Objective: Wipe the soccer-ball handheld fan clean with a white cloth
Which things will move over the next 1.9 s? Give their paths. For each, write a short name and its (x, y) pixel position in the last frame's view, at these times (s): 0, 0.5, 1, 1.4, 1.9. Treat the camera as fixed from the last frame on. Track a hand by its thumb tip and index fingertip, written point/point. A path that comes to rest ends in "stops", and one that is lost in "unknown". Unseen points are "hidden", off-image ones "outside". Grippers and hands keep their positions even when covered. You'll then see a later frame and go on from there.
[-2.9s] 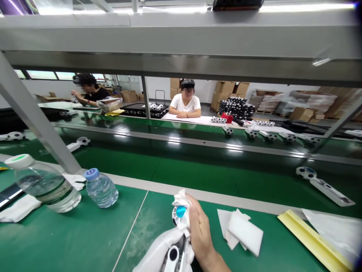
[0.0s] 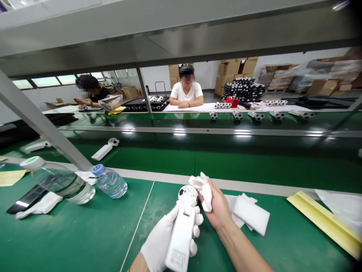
white wiping cloth: (203, 190) (171, 223) (203, 193) (205, 194) (205, 196)
right hand: (207, 179)/(203, 176) (169, 227)/(156, 223) (205, 182)/(203, 178) (205, 182)/(203, 178) (202, 184)/(200, 180)

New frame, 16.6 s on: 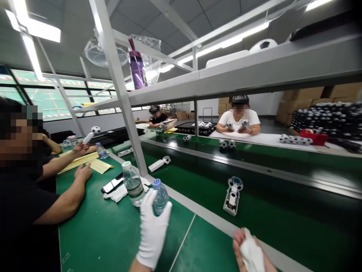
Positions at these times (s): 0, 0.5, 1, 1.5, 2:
white wiping cloth: (252, 253) (246, 263) (246, 261) stops
small clear bottle with blue cap: (160, 198) (168, 195) (218, 258) (220, 259) (221, 259)
left hand: (169, 203)/(156, 191) (178, 204)/(167, 188) (203, 265)/(215, 238) stops
right hand: (246, 235)/(241, 230) (245, 235)/(236, 228) (244, 232)/(232, 226) stops

